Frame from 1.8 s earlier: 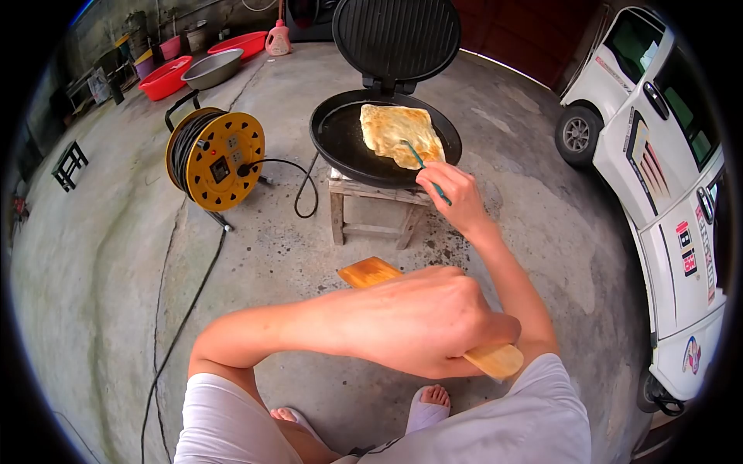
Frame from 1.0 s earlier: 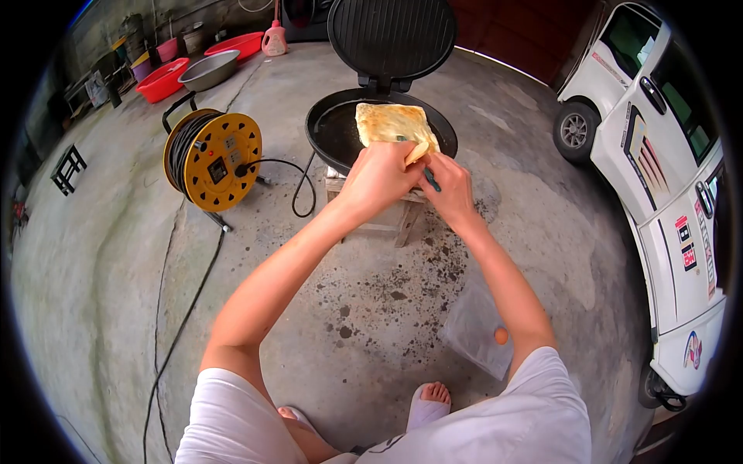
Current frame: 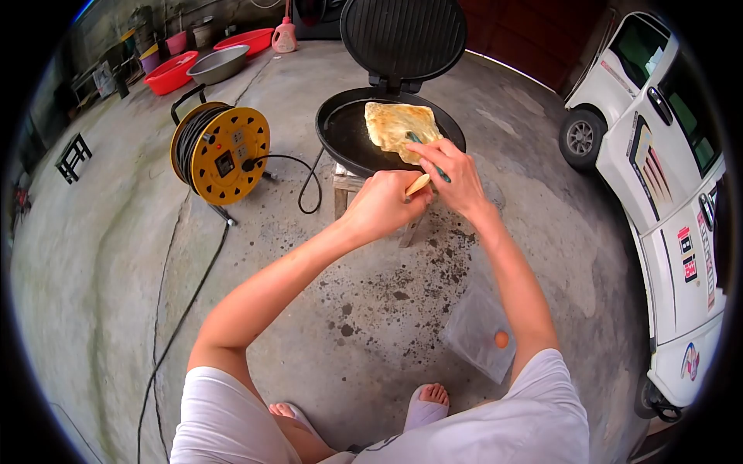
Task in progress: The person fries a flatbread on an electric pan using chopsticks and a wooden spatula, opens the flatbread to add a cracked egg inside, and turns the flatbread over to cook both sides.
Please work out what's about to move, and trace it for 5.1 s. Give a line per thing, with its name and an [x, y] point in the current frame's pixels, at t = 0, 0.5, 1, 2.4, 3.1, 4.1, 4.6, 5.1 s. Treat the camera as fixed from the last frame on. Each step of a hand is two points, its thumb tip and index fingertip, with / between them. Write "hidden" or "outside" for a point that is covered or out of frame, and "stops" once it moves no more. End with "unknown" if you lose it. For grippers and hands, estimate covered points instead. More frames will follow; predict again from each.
wooden spatula: [416, 186] [399, 160] [433, 137] [389, 109] [410, 87] [382, 112] [383, 108] [386, 107]
green chopstick: [430, 158] [433, 164] [455, 157] [532, 164] [544, 283] [450, 149] [455, 140] [434, 144]
green chopstick: [427, 157] [430, 161] [449, 154] [427, 98] [425, 96] [420, 100] [419, 95] [428, 95]
left hand: [422, 199]/[422, 195] [409, 173]/[407, 170] [433, 154]/[433, 142] [431, 104]/[425, 97] [428, 97]/[425, 92] [422, 104]/[419, 97] [426, 95]/[418, 90] [431, 97]/[424, 90]
right hand: [424, 160]/[413, 148] [430, 168]/[425, 157] [443, 154]/[451, 148] [537, 162]/[535, 155] [542, 302]/[540, 302] [443, 153]/[445, 148] [452, 141]/[453, 139] [423, 140]/[423, 137]

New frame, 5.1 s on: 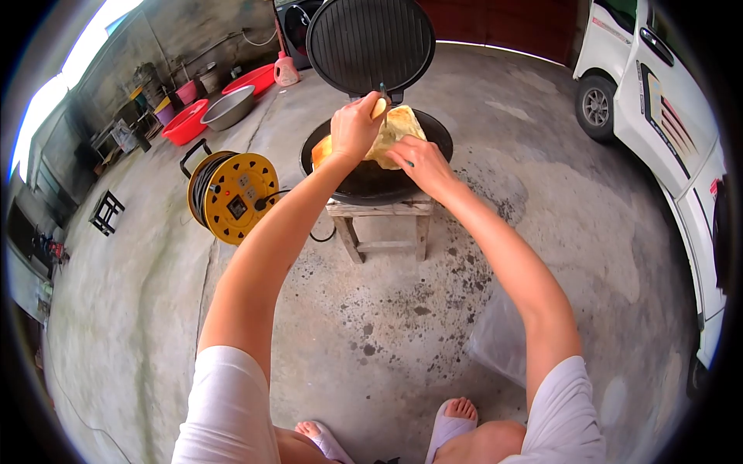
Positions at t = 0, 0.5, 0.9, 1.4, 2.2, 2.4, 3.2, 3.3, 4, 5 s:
wooden spatula: [346, 132] [345, 138] [344, 132] [341, 123] [374, 102] [376, 103] [379, 102] [377, 100] [376, 99] [370, 96]
green chopstick: [403, 157] [409, 151] [408, 153] [409, 157] [584, 367] [561, 364] [519, 344] [508, 355] stops
brown egg: [533, 344] [533, 344] [533, 344] [533, 344] [533, 344] [533, 344] [533, 344] [533, 344] [536, 341] [551, 340]
right hand: [390, 154]/[392, 151] [397, 147]/[400, 142] [395, 150]/[400, 148] [401, 153]/[406, 152] [562, 336]/[567, 334] [532, 344]/[543, 339] [516, 362]/[521, 355] [503, 379]/[512, 367] [527, 345]/[538, 338] [545, 335]/[552, 335]

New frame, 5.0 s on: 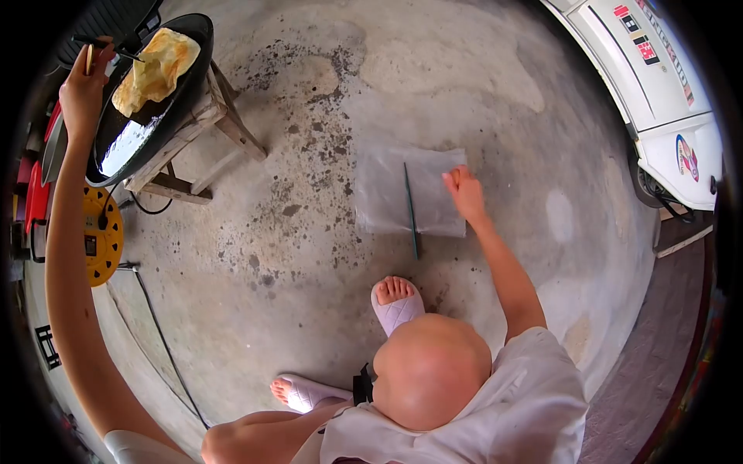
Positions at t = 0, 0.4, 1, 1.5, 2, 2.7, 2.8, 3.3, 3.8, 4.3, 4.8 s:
golden flatbread: [156, 71] [152, 69] [140, 76] [137, 81] [139, 76] [150, 69] [151, 71] [151, 71] [145, 72] [140, 73] [137, 74]
wooden spatula: [89, 61] [85, 91] [76, 84] [75, 85] [74, 89] [73, 74] [73, 72] [68, 70] [79, 58] [85, 50] [74, 88]
green chopstick: [412, 210] [412, 210] [412, 210] [412, 210] [412, 210] [412, 210] [412, 210] [412, 210] [425, 206] [165, 63] [168, 62]
green chopstick: [109, 49] [113, 49] [86, 48] [84, 52] [84, 55] [104, 67] [100, 62] [95, 56] [103, 58] [94, 45] [94, 43]
brown egg: [455, 177] [358, 47] [138, 49] [132, 52] [134, 35] [412, 99] [438, 171] [430, 224] stops
left hand: [107, 51]/[104, 47] [110, 45]/[101, 46] [86, 47]/[84, 50] [83, 51]/[80, 57] [82, 54]/[80, 57] [87, 62]/[90, 53] [87, 61]/[90, 53] [89, 58]/[90, 54] [93, 50]/[93, 45] [94, 43]/[92, 44] [94, 40]/[92, 42]
right hand: [444, 175]/[453, 171] [368, 12]/[350, 51] [126, 44]/[153, 38] [121, 51]/[148, 41] [130, 15]/[146, 28] [432, 74]/[414, 93] [445, 144]/[436, 159] [416, 231]/[412, 231] [421, 204]/[416, 201] [148, 68]/[153, 62] [144, 83]/[147, 77]

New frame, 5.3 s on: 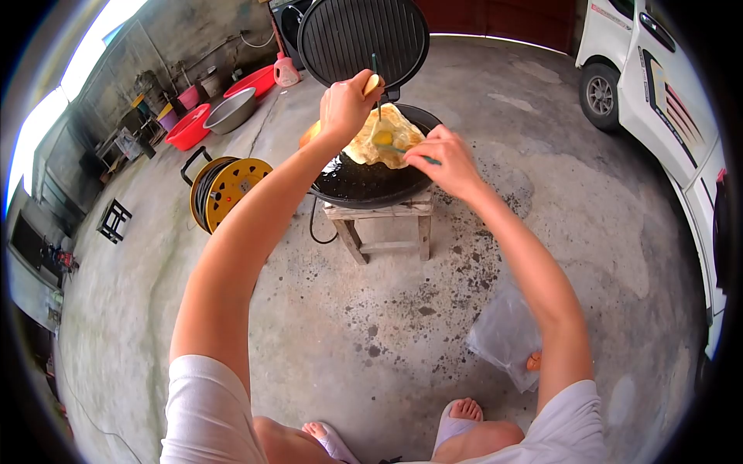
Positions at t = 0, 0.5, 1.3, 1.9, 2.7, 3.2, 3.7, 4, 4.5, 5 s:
golden flatbread: [383, 138] [382, 137] [383, 139] [377, 138] [384, 145] [384, 145] [345, 148] [346, 147] [336, 148] [340, 133]
wooden spatula: [340, 111] [342, 109] [340, 105] [337, 90] [354, 134] [305, 134] [173, 221] [168, 230] [155, 240] [158, 243]
green chopstick: [411, 154] [415, 145] [424, 146] [410, 148] [429, 136] [403, 103] [384, 88] [395, 121] [378, 176] [387, 145]
green chopstick: [377, 88] [380, 85] [380, 82] [356, 89] [422, 114] [397, 93] [361, 84] [368, 123] [349, 183] [355, 152]
left hand: [379, 88]/[374, 84] [381, 85]/[377, 80] [379, 86]/[376, 79] [359, 91]/[357, 88] [414, 124]/[412, 118] [322, 78]/[326, 74] [153, 175]/[162, 161] [141, 189]/[149, 174] [125, 205]/[129, 189] [124, 207]/[129, 191]
right hand: [415, 155]/[415, 152] [409, 150]/[410, 146] [427, 151]/[427, 148] [404, 147]/[404, 144] [410, 127]/[422, 105] [394, 72]/[400, 78] [349, 74]/[360, 78] [356, 108]/[368, 114] [344, 184]/[346, 179] [351, 166]/[361, 159]

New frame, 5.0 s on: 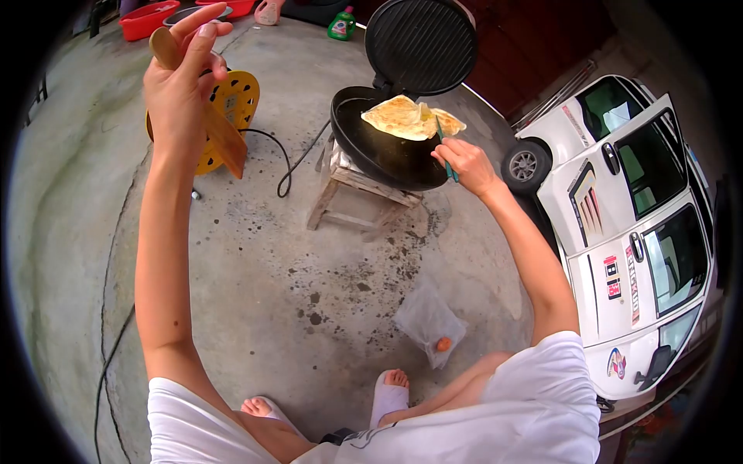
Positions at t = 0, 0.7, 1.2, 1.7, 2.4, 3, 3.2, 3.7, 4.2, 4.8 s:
golden flatbread: [411, 118] [423, 112] [428, 135] [408, 138] [403, 137] [404, 148] [408, 146] [409, 114] [418, 114] [434, 143]
wooden spatula: [209, 114] [219, 113] [223, 114] [226, 115] [230, 116] [240, 115] [241, 116] [259, 119] [280, 124] [299, 126]
green chopstick: [446, 151] [470, 113] [492, 117] [472, 127] [412, 169] [428, 192] [436, 189] [412, 142] [396, 111] [469, 182]
green chopstick: [445, 148] [473, 112] [493, 114] [472, 122] [414, 168] [431, 191] [437, 187] [414, 141] [400, 116] [471, 181]
left hand: [211, 22]/[217, 8] [226, 18]/[232, 5] [233, 22]/[238, 9] unknown
right hand: [434, 155]/[446, 156] [462, 110]/[469, 111] [509, 101]/[501, 107] [482, 115]/[476, 119] [406, 170]/[404, 165] [425, 198]/[425, 194] [430, 192]/[432, 188] [398, 136]/[407, 138] [384, 111]/[393, 117] [464, 185]/[465, 182]

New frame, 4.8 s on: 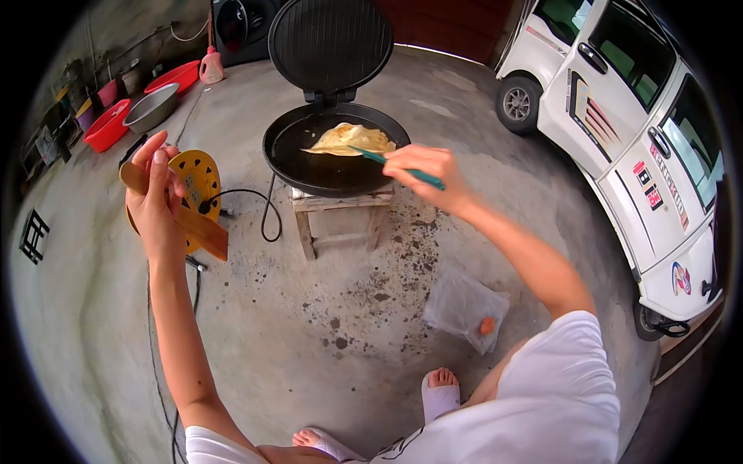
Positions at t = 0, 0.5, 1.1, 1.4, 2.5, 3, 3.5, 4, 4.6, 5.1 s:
golden flatbread: [351, 140] [347, 146] [331, 142] [323, 126] [335, 151] [314, 153] [316, 149] [334, 137] [349, 138] [348, 121]
wooden spatula: [182, 215] [173, 218] [162, 226] [159, 227] [161, 224] [162, 223] [157, 225] [154, 228] [156, 226] [161, 222]
green chopstick: [396, 166] [440, 116] [373, 166] [388, 119] [378, 130] [367, 179] [345, 174] [372, 111] [423, 118] [406, 85]
green chopstick: [397, 164] [437, 106] [374, 164] [390, 117] [376, 125] [367, 168] [347, 172] [372, 107] [423, 115] [407, 80]
left hand: [158, 150]/[163, 135] [153, 153]/[160, 139] [139, 163]/[149, 146] [136, 164]/[143, 146] [137, 159]/[146, 142] [137, 158]/[147, 141] [135, 160]/[143, 142] [131, 161]/[142, 144] [133, 160]/[143, 142] [139, 157]/[148, 138]
right hand: [390, 173]/[392, 168] [428, 107]/[428, 111] [366, 175]/[372, 168] [377, 121]/[382, 116] [377, 107]/[376, 118] [362, 168]/[361, 168] [336, 183]/[337, 176] [383, 86]/[378, 99] [445, 103]/[438, 110] [419, 65]/[413, 77]

